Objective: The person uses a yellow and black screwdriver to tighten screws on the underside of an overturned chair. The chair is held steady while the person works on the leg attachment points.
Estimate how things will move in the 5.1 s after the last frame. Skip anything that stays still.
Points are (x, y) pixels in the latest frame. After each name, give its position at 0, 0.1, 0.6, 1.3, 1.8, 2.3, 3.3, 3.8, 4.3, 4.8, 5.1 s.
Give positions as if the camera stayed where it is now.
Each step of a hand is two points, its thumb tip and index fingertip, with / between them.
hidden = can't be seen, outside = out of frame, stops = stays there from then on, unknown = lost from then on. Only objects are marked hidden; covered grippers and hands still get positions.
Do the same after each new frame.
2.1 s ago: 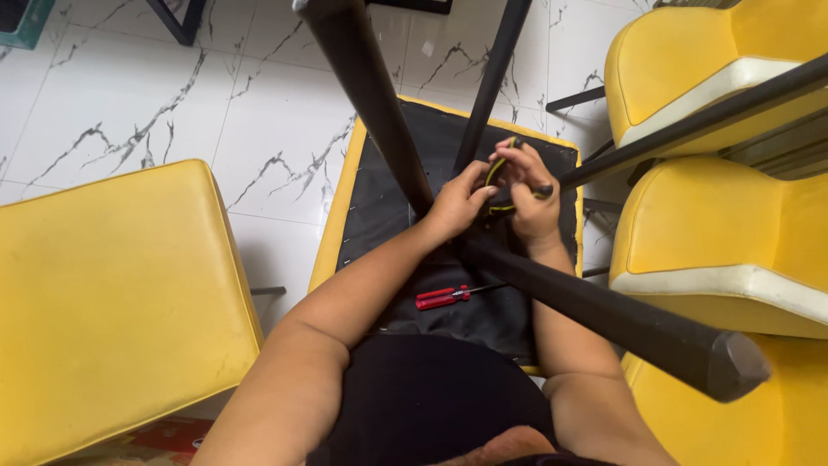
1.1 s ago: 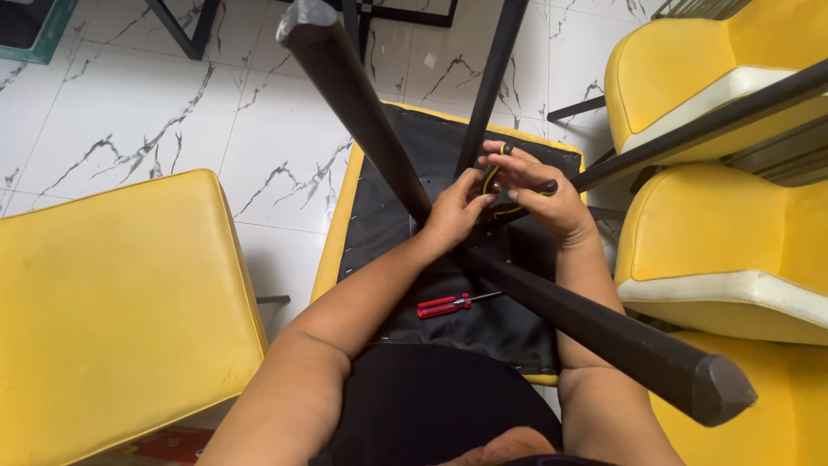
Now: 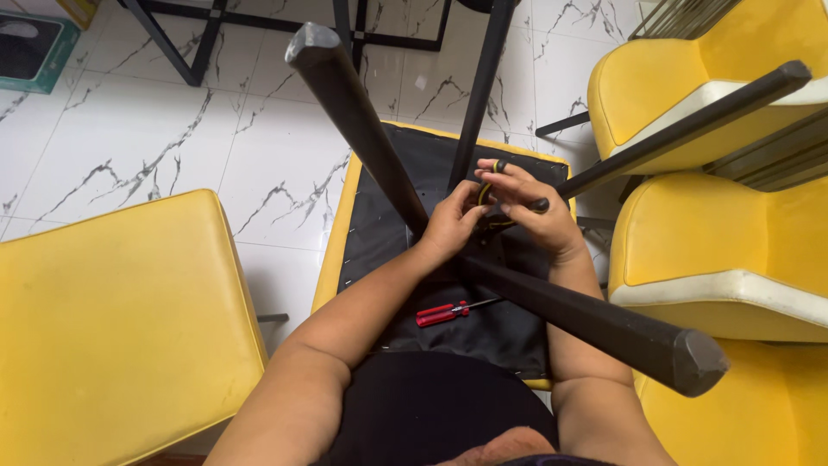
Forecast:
yellow and black handled pliers: (493, 203) (490, 203) (489, 204) (493, 202) (498, 209) (491, 205) (498, 210) (492, 204) (491, 204) (496, 205) (514, 174)
left hand: (485, 209)/(484, 196) (485, 207)/(483, 194) (481, 209)/(478, 198) (486, 207)/(484, 195) (487, 210)/(489, 196) (484, 208)/(484, 196) (489, 210)/(491, 196) (487, 208)/(485, 197) (485, 209)/(481, 193) (486, 208)/(487, 196) (507, 175)/(511, 155)
right hand: (508, 212)/(485, 178) (503, 207)/(481, 177) (504, 207)/(480, 178) (501, 194)/(490, 181) (509, 217)/(492, 184) (500, 207)/(479, 179) (505, 209)/(491, 184) (499, 212)/(483, 181) (502, 197)/(482, 185) (502, 200)/(490, 181) (521, 187)/(521, 146)

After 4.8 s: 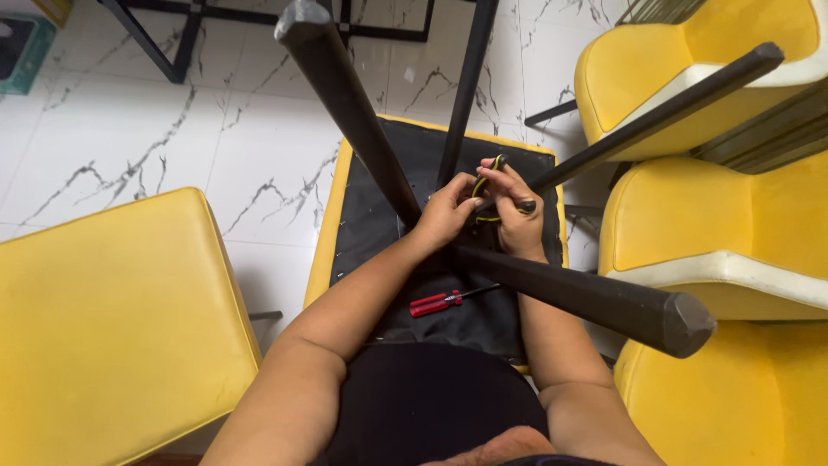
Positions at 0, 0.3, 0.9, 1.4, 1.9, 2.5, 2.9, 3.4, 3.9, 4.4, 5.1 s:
yellow and black handled pliers: (489, 198) (507, 166) (501, 178) (506, 177) (510, 178) (511, 180) (496, 177) (505, 179) (505, 174) (487, 170) (483, 175)
left hand: (480, 201)/(480, 189) (500, 167)/(503, 147) (486, 171)/(490, 145) (492, 207)/(507, 161) (515, 204)/(513, 167) (507, 204)/(516, 176) (505, 200)/(502, 164) (505, 201)/(511, 175) (504, 197)/(505, 170) (498, 194)/(502, 181) (492, 193)/(496, 183)
right hand: (495, 193)/(482, 174) (514, 179)/(513, 137) (500, 170)/(502, 132) (508, 167)/(515, 136) (483, 181)/(502, 140) (492, 159)/(496, 171) (477, 179)/(471, 181) (486, 171)/(477, 168) (489, 170)/(480, 170) (471, 173)/(465, 176) (469, 179)/(464, 184)

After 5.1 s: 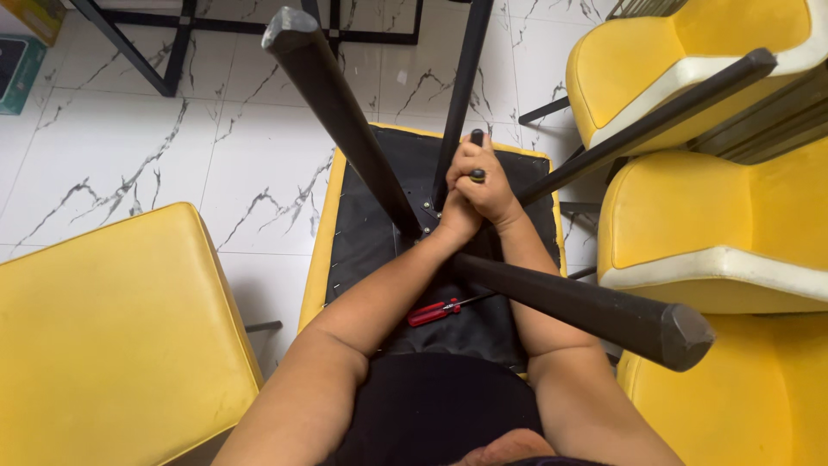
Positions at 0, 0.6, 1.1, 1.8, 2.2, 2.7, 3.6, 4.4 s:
yellow and black handled pliers: (476, 173) (489, 174) (502, 194) (507, 186) (492, 174) (483, 176) (475, 192) (484, 185)
left hand: (485, 192)/(490, 181) (495, 195)/(497, 182) (496, 210)/(503, 206) (493, 208)/(502, 204) (491, 207)/(496, 190) (494, 192)/(497, 178) (498, 195)/(479, 165) (493, 204)/(492, 170)
right hand: (462, 179)/(458, 184) (475, 182)/(467, 183) (484, 187)/(477, 186) (488, 182)/(482, 182) (478, 177)/(471, 179) (464, 173)/(454, 164) (468, 169)/(455, 141) (476, 168)/(482, 156)

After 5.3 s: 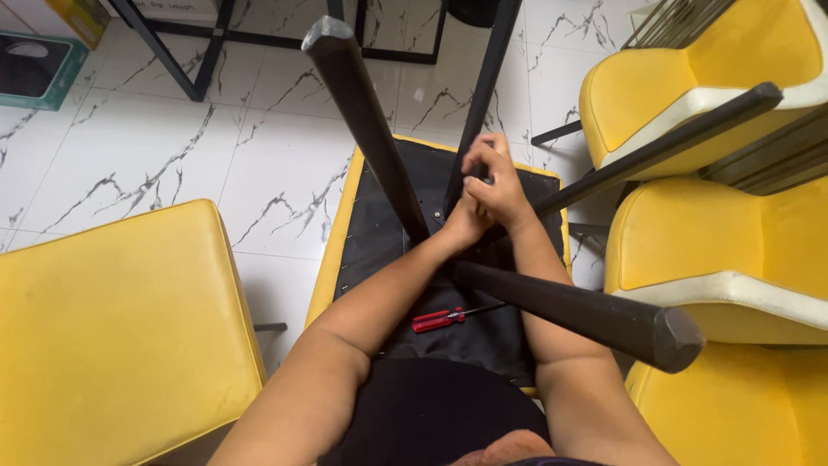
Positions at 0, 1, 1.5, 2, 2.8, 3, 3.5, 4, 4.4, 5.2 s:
yellow and black handled pliers: (480, 189) (510, 195) (493, 178) (500, 178) (505, 193) (494, 186) (496, 188) (492, 199) (487, 191) (481, 184)
left hand: (497, 214)/(492, 185) (505, 221)/(513, 200) (500, 213)/(508, 202) (505, 210)/(513, 190) (509, 218)/(518, 203) (508, 212)/(514, 195) (507, 213)/(513, 199) (494, 223)/(518, 198) (492, 220)/(503, 207) (491, 209)/(500, 199)
right hand: (471, 182)/(472, 169) (501, 188)/(508, 178) (478, 173)/(484, 164) (485, 170)/(496, 160) (489, 178)/(494, 183) (473, 174)/(480, 178) (470, 179)/(480, 182) (491, 203)/(504, 161) (482, 204)/(477, 189) (481, 194)/(476, 180)

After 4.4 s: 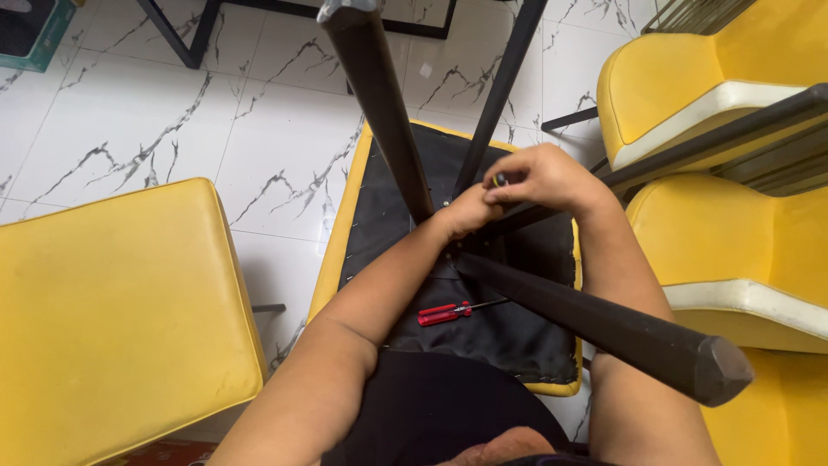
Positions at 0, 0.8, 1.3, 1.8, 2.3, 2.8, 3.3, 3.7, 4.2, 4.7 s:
yellow and black handled pliers: (498, 183) (493, 175) (488, 183) (484, 189) (484, 187) (486, 188) (495, 182) (487, 179) (481, 182) (510, 183)
left hand: (500, 212)/(512, 200) (500, 201)/(510, 192) (499, 203)/(508, 190) (499, 203)/(505, 197) (498, 205)/(504, 198) (511, 205)/(514, 196) (520, 192)/(523, 191) (509, 193)/(512, 189) (502, 184)/(503, 173) (509, 162)/(505, 192)
right hand: (494, 197)/(489, 181) (494, 187)/(489, 172) (490, 197)/(482, 183) (494, 201)/(480, 190) (492, 200)/(479, 190) (490, 197)/(481, 188) (492, 184)/(491, 178) (488, 191)/(479, 187) (503, 138)/(501, 161) (532, 131)/(525, 165)

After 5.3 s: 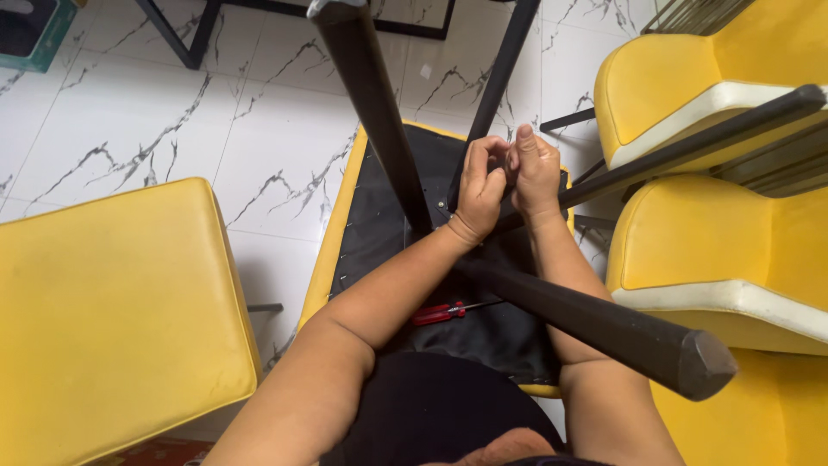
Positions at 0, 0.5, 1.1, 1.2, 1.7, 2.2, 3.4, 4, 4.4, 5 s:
yellow and black handled pliers: (502, 175) (513, 203) (510, 182) (508, 186) (503, 188) (508, 197) (507, 187) (505, 191) (501, 190) (516, 192)
left hand: (498, 170)/(506, 146) (507, 152)/(518, 99) (514, 145)/(508, 157) (510, 147)/(505, 163) (496, 157)/(499, 182) (504, 144)/(501, 172) (502, 159)/(500, 188) (498, 156)/(496, 185) (490, 136)/(490, 165) (509, 152)/(507, 182)
right hand: (529, 127)/(519, 162) (556, 147)/(536, 176) (521, 125)/(515, 155) (511, 124)/(511, 155) (502, 121)/(508, 156) (548, 134)/(533, 167) (508, 124)/(511, 157) (500, 128)/(506, 160) (526, 122)/(522, 157) (538, 128)/(537, 163)

